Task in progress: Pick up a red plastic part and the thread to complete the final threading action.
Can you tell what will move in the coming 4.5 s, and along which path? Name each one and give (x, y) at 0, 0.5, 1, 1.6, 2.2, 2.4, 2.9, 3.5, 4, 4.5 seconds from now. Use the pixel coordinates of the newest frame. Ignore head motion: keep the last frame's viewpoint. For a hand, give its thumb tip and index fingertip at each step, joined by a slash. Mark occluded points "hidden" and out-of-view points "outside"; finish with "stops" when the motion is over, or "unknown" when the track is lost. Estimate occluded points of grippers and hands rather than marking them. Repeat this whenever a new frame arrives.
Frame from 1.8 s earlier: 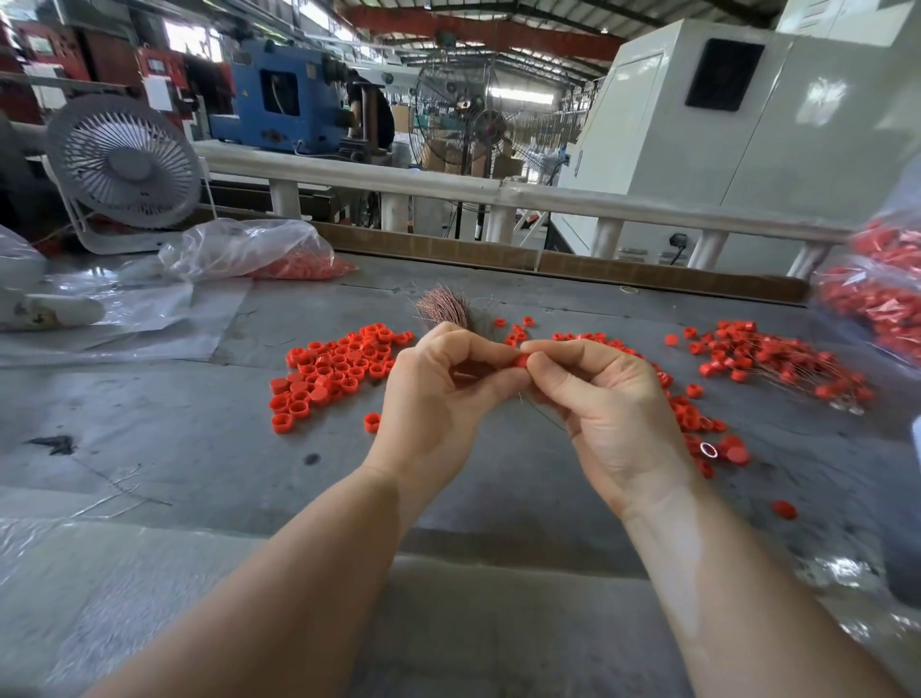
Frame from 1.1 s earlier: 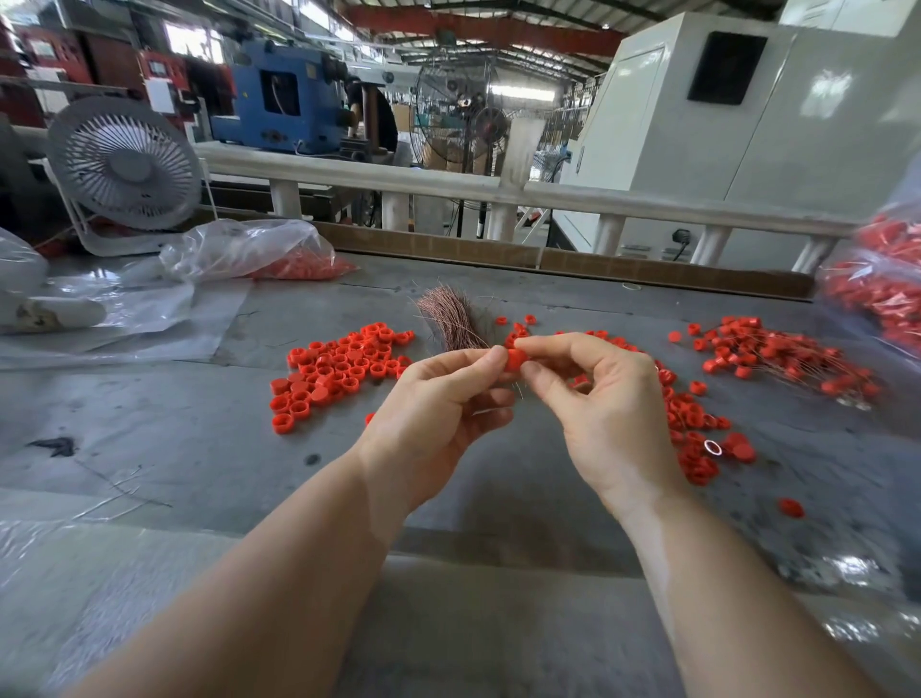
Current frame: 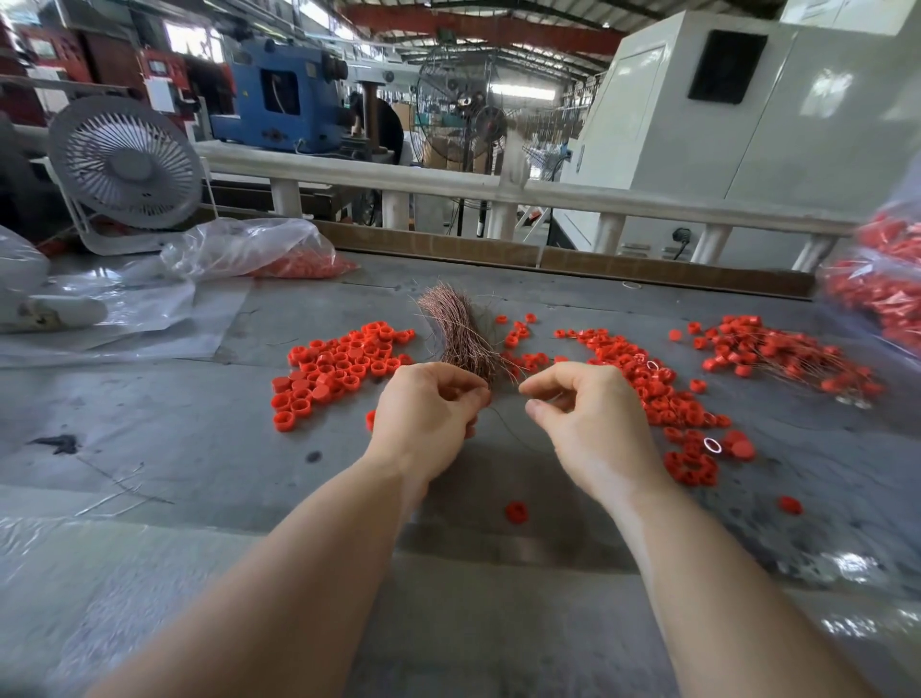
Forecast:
red plastic cap: (515, 512) (515, 512) (515, 512) (515, 512) (515, 512) (515, 512) (517, 512) (529, 444) (498, 380) (509, 377)
small red plastic insert: hidden hidden hidden (515, 390) (509, 392) (508, 392) hidden hidden (483, 435) (483, 435)
thin copper wire thread: (502, 419) (500, 421) (510, 398) (523, 399) (567, 335) (562, 339) (549, 356) (543, 363) (528, 369) (522, 370)
left hand: (484, 389)/(493, 390) (485, 393)/(493, 392) (502, 387)/(507, 388) (519, 400)/(526, 386) (514, 392)/(514, 392) (514, 398)/(515, 393) (550, 499)/(535, 476) (541, 441)/(541, 415) (510, 390)/(508, 372) (514, 388)/(524, 362)
right hand: (526, 399)/(514, 390) (513, 412)/(510, 399) (506, 399)/(493, 406) (517, 395)/(508, 395) (581, 336)/(568, 336) (576, 339)/(562, 338) (558, 351)/(548, 350) (554, 358)/(545, 361) (538, 365)/(531, 367) (528, 364)/(520, 369)

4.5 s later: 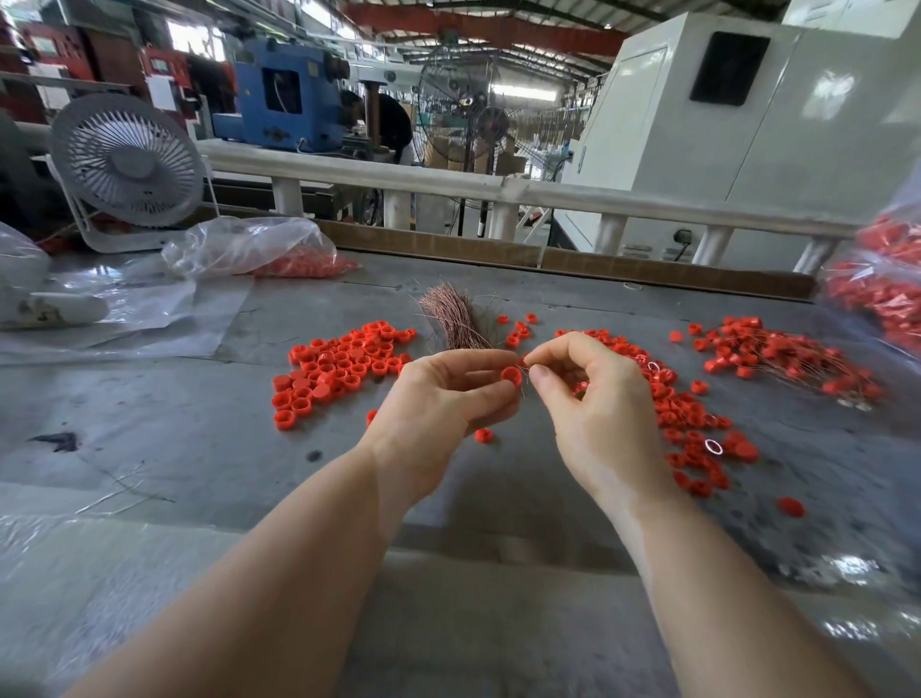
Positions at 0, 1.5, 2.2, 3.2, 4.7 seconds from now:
left hand: (515, 389)/(526, 363) (506, 381)/(520, 388) (508, 380)/(518, 385) (506, 375)/(509, 386) (511, 385)/(517, 344)
right hand: (530, 364)/(522, 369) (515, 385)/(508, 378) (523, 379)/(515, 375) (522, 384)/(518, 385) (533, 366)/(527, 370)

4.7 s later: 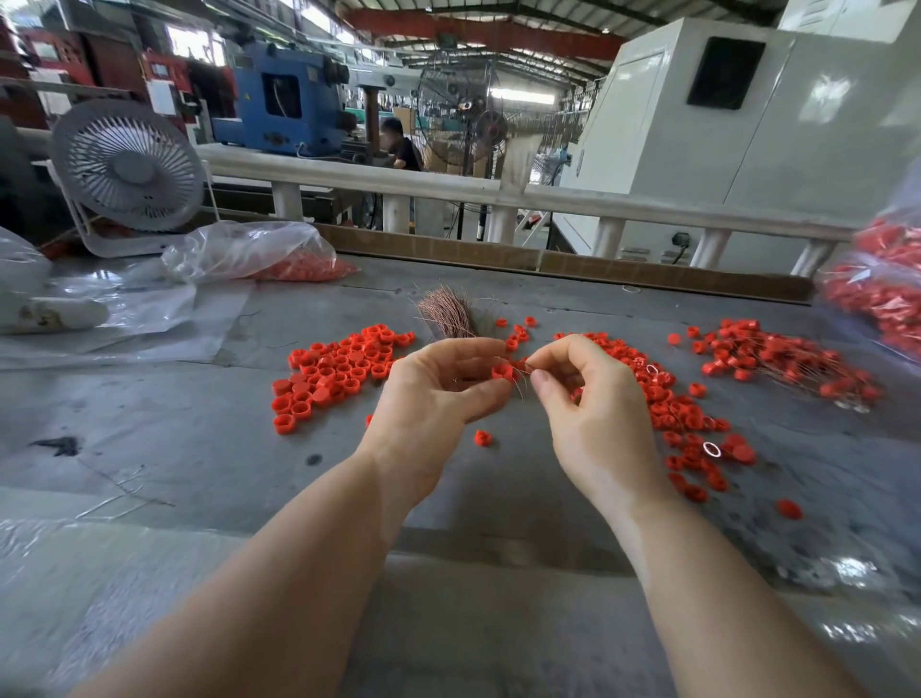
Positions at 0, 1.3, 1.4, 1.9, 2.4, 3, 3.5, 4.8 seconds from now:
left hand: (510, 388)/(515, 347) (506, 378)/(519, 345) (506, 377)/(519, 344) (504, 375)/(521, 349) (497, 366)/(522, 350) (494, 365)/(516, 351) (493, 365)/(517, 349) (492, 377)/(512, 356)

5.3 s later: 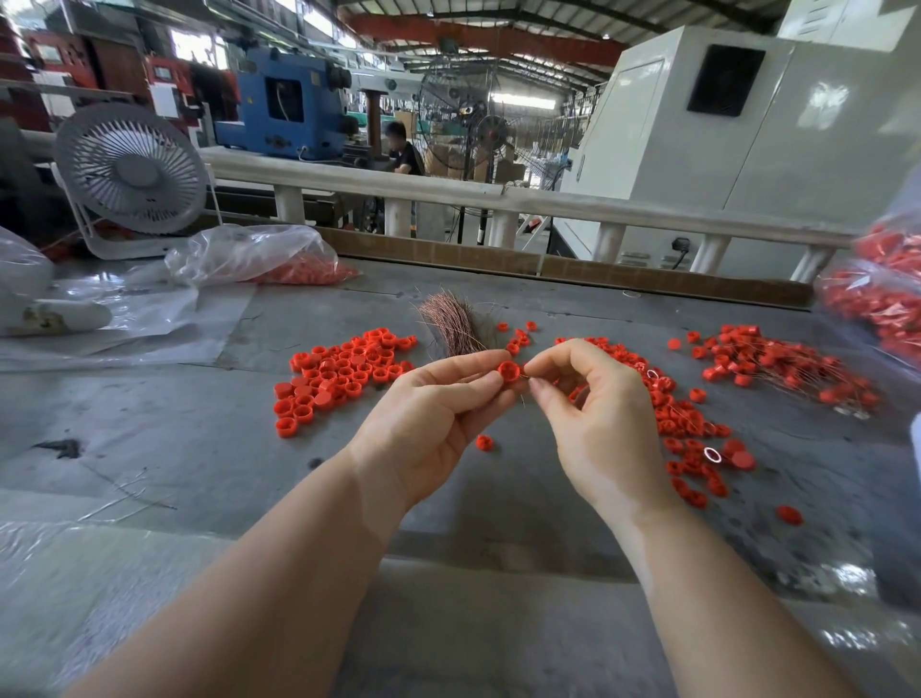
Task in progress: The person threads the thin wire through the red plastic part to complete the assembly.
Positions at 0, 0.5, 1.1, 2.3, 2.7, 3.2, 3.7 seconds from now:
red plastic cap: (509, 371) (513, 364) (513, 360) (487, 394) (482, 402) (489, 410) hidden
thin copper wire thread: (522, 390) (530, 386) (549, 434) (507, 417) (506, 418) (512, 435) (516, 435)
left hand: (502, 383)/(516, 361) (507, 380)/(528, 355) (508, 373)/(530, 353) (482, 398)/(495, 385) (468, 403)/(487, 390) (485, 399)/(493, 383) (484, 406)/(491, 404)
right hand: (526, 376)/(519, 379) (523, 370)/(529, 367) (519, 376)/(527, 382) (518, 414)/(516, 418) (521, 415)/(517, 418) (529, 423)/(518, 420) (537, 416)/(535, 419)

